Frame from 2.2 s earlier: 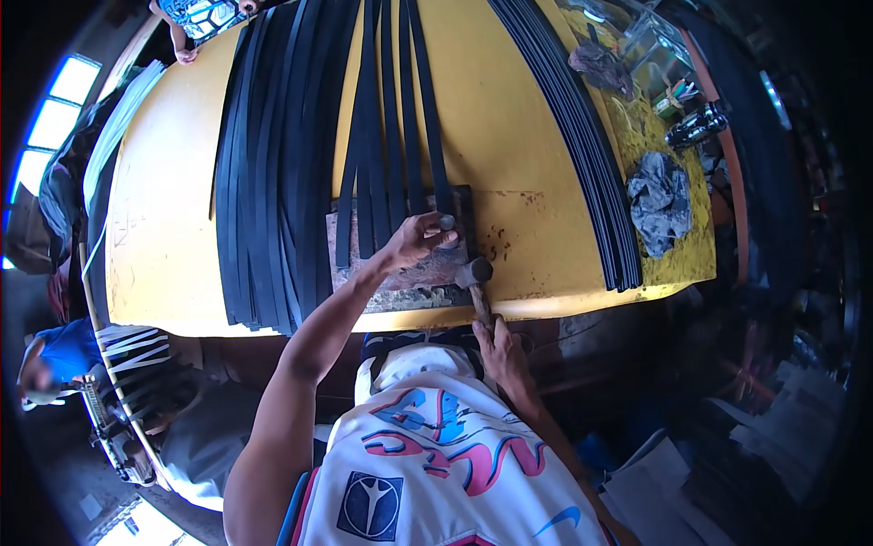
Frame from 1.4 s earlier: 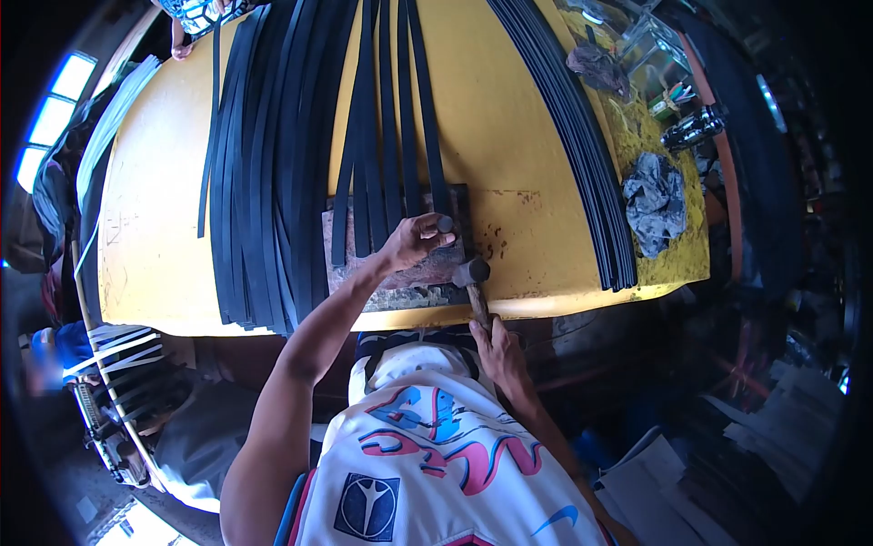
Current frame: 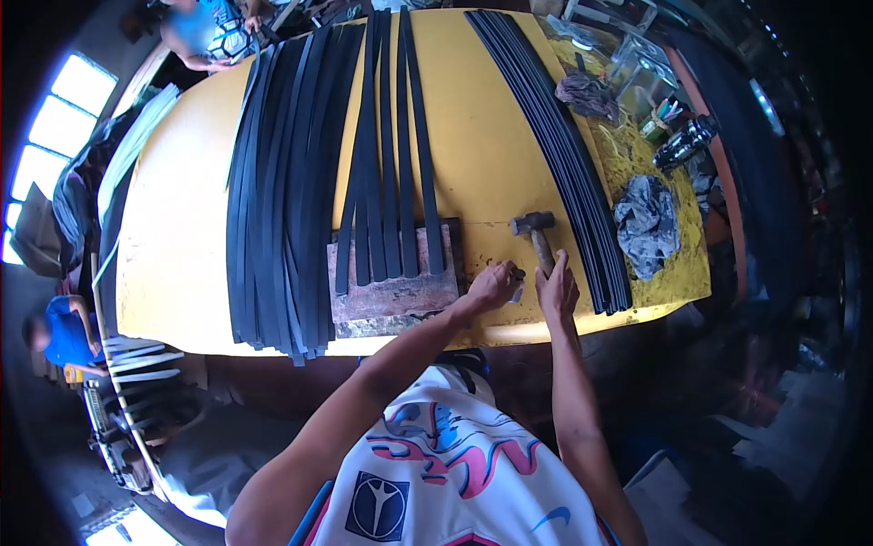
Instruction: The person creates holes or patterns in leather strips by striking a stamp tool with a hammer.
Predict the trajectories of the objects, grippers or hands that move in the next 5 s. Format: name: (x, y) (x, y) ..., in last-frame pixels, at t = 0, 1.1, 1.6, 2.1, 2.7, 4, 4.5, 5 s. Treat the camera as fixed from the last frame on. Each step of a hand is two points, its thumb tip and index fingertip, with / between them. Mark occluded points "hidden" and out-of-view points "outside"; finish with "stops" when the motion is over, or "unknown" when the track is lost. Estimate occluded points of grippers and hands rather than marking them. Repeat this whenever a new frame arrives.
hammer with wooden handle: (542, 250) (546, 272) stops
bunch of black leather strips: (390, 143) (366, 131) (363, 124) (360, 114) (474, 168) (568, 109) hidden hidden
left hand: (522, 286)/(513, 274) (372, 206)/(367, 206) (372, 193)/(378, 202) (367, 171)/(399, 178) (411, 106)/(444, 101) (530, 79)/(510, 68) (555, 137)/(533, 118) (574, 185)/(558, 161)
right hand: (541, 268)/(560, 254) (397, 221)/(422, 204) (391, 218)/(414, 206) (379, 209)/(388, 198) (562, 360)/(566, 343) (625, 299)/(618, 296) (627, 278)/(633, 276) (615, 299)/(608, 302)

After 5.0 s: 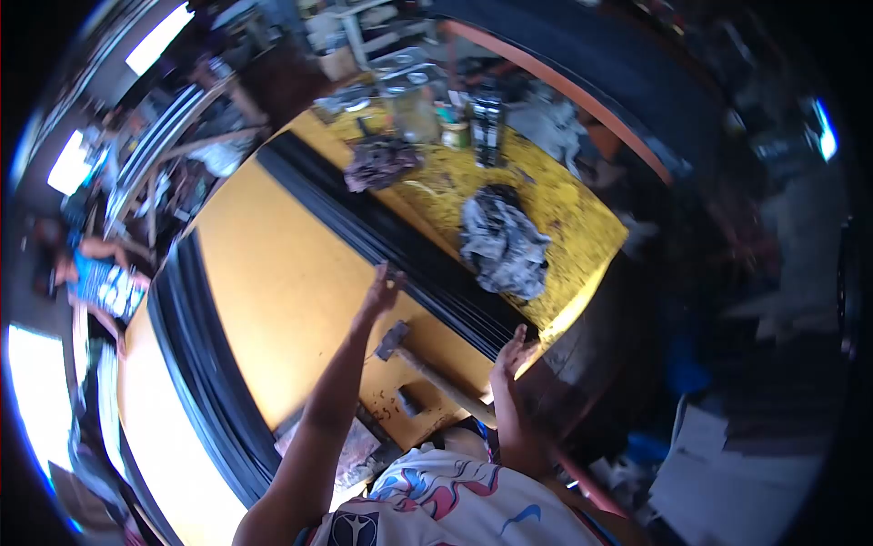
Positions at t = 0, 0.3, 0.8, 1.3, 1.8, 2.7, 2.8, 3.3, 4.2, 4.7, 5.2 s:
bunch of black leather strips: hidden hidden hidden hidden hidden hidden hidden (223, 426) (213, 445) (214, 442) (205, 436)
left hand: (404, 275)/(382, 260) (339, 363)/(326, 346) (255, 499)/(254, 495) (276, 507)/(270, 502) (265, 493)/(250, 493) (260, 495)/(247, 492) (261, 494)/(247, 492) (263, 489)/(250, 486) (253, 496)/(238, 495) (251, 493)/(241, 490) (240, 487)/(247, 487)
right hand: (520, 332)/(524, 330) (543, 328)/(540, 327) (304, 472)/(303, 464) (255, 460)/(251, 433) (251, 485)/(241, 464) (250, 470)/(251, 452) (250, 465)/(253, 448) (252, 462)/(260, 457) (239, 472)/(243, 468) (238, 475)/(244, 471) (219, 459)/(234, 454)

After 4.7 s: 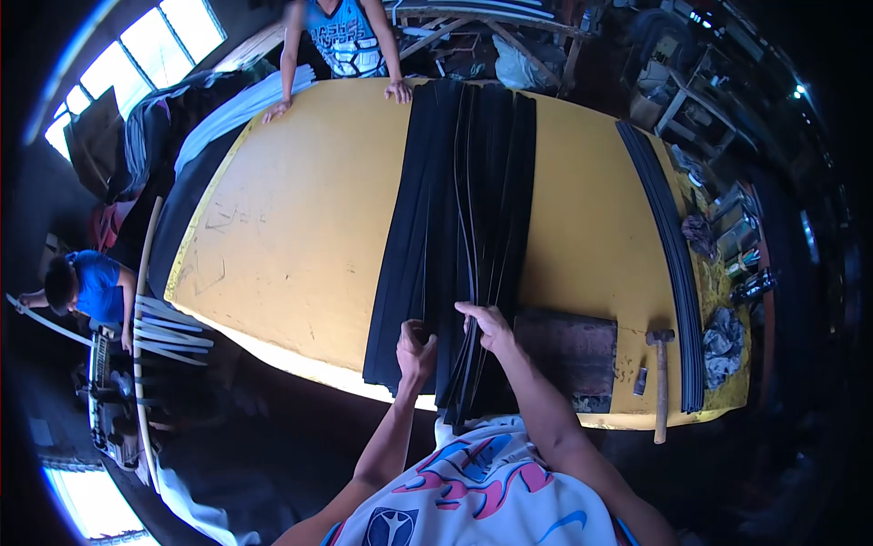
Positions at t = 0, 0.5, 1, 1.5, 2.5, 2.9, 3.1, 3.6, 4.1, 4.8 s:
bunch of black leather strips: (472, 253) (496, 242) (539, 298) (573, 333) (590, 253) (581, 262) (582, 263) (584, 247) (587, 241) (590, 231)
left hand: (433, 332)/(417, 317) (479, 322)/(483, 328) (511, 235)/(534, 238) (547, 213)/(558, 209) (589, 358)/(580, 350) (582, 358)/(582, 363) (583, 359)/(583, 367) (581, 346)/(578, 341) (576, 317)/(575, 325) (581, 286)/(579, 296)
right hand: (457, 305)/(460, 307) (490, 275)/(493, 286) (581, 428)/(598, 401) (588, 545)/(604, 527) (582, 326)/(579, 320) (602, 406)/(599, 399) (605, 407)/(594, 399) (599, 335)/(597, 339) (588, 303)/(586, 305) (599, 296)/(596, 298)

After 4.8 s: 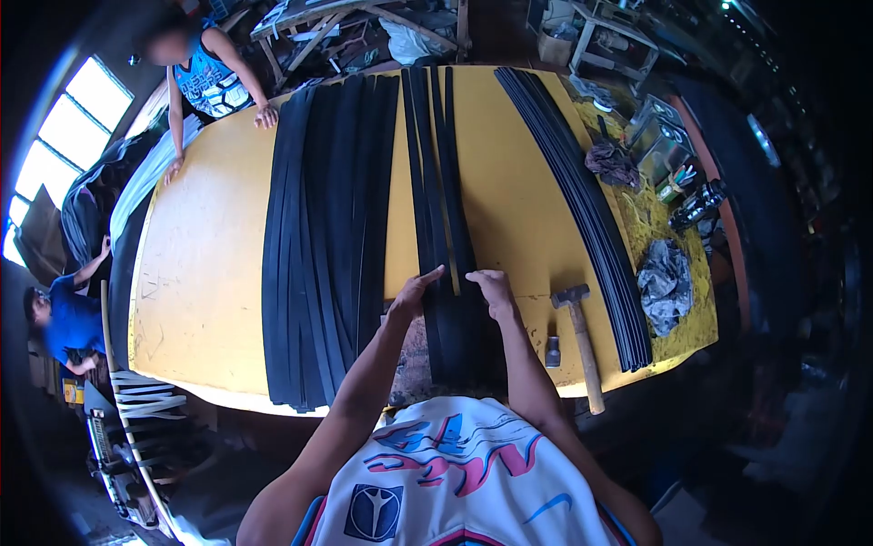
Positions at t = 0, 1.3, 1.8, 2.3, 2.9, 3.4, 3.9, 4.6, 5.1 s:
bunch of black leather strips: (439, 205) (440, 217) stops
left hand: (441, 268)/(448, 277) (428, 260)/(417, 259) (416, 260)/(406, 260) (409, 257)/(396, 258) (410, 262)/(398, 262) (411, 266)/(393, 256) (472, 356)/(463, 319) (459, 358)/(443, 319) (447, 361)/(430, 321)
right hand: (466, 273)/(466, 274) (471, 251)/(481, 238) (443, 290)/(452, 266) (433, 264)/(441, 243) (436, 261)/(449, 242) (477, 295)/(491, 273) (480, 300)/(494, 280) (481, 302)/(494, 284) unknown

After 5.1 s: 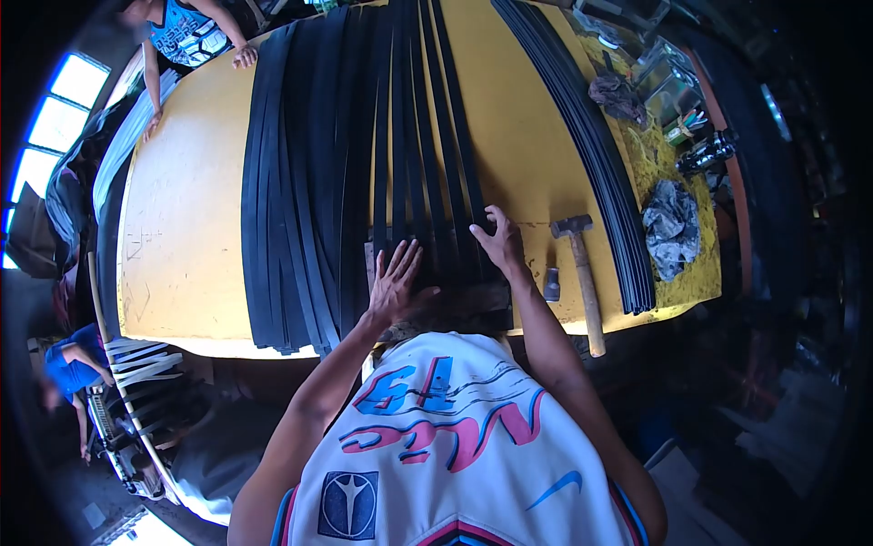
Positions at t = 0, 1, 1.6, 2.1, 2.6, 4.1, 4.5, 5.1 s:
hammer with wooden handle: (584, 273) (584, 273) (584, 273) (584, 273) (584, 273) (581, 262) (593, 285) (442, 341)
small metal stamp punch: (552, 284) (552, 284) (552, 284) (552, 284) (554, 278) (419, 371) (393, 361) (361, 278)
left hand: (437, 292)/(418, 248) (395, 321)/(380, 281) (388, 303)/(370, 268) (384, 307)/(365, 272) (355, 325)/(352, 313) (397, 367)/(408, 359) (371, 354)/(380, 345) (368, 294)/(371, 285)

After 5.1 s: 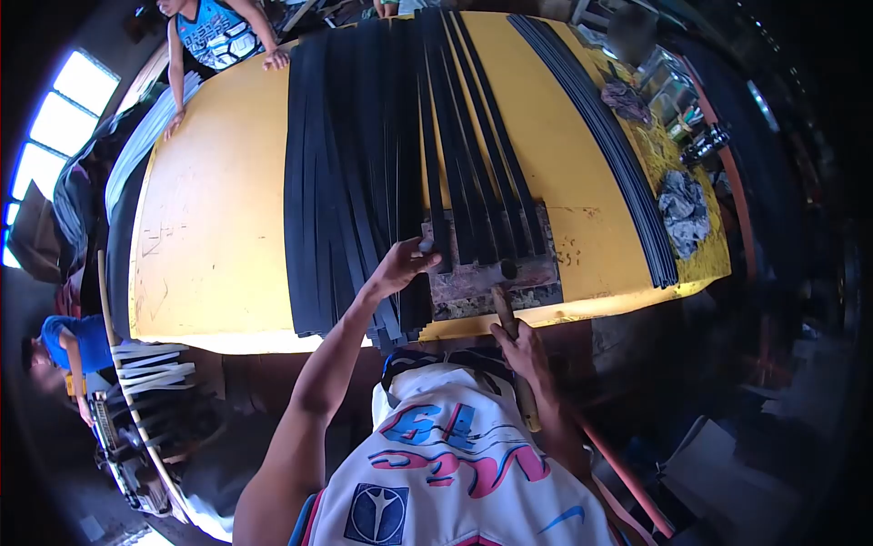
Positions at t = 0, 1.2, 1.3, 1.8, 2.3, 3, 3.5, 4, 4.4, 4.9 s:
hammer with wooden handle: (505, 311) (502, 316) (502, 315) (503, 316) (534, 279) (509, 308) (518, 309) (519, 310) (516, 302) (484, 294)
small metal stamp punch: (427, 250) (441, 253) (440, 252) (441, 253) (440, 268) (454, 261) (465, 244) (466, 245) (465, 250) (454, 259)
left hand: (440, 260)/(437, 255) (451, 263)/(449, 257) (451, 262)/(449, 257) (451, 266)/(451, 259) (448, 280)/(447, 259) (465, 274)/(466, 270) (471, 254)/(471, 251) (471, 253)/(471, 249) (471, 263)/(471, 251) (465, 265)/(464, 247)
right hand: (495, 327)/(508, 337) (490, 326)/(501, 339) (491, 326)/(501, 339) (491, 330)/(503, 338) (493, 315)/(505, 308) (499, 326)/(515, 335) (508, 326)/(524, 333) (509, 326)/(525, 334) (506, 320)/(521, 326) (487, 310)/(501, 313)

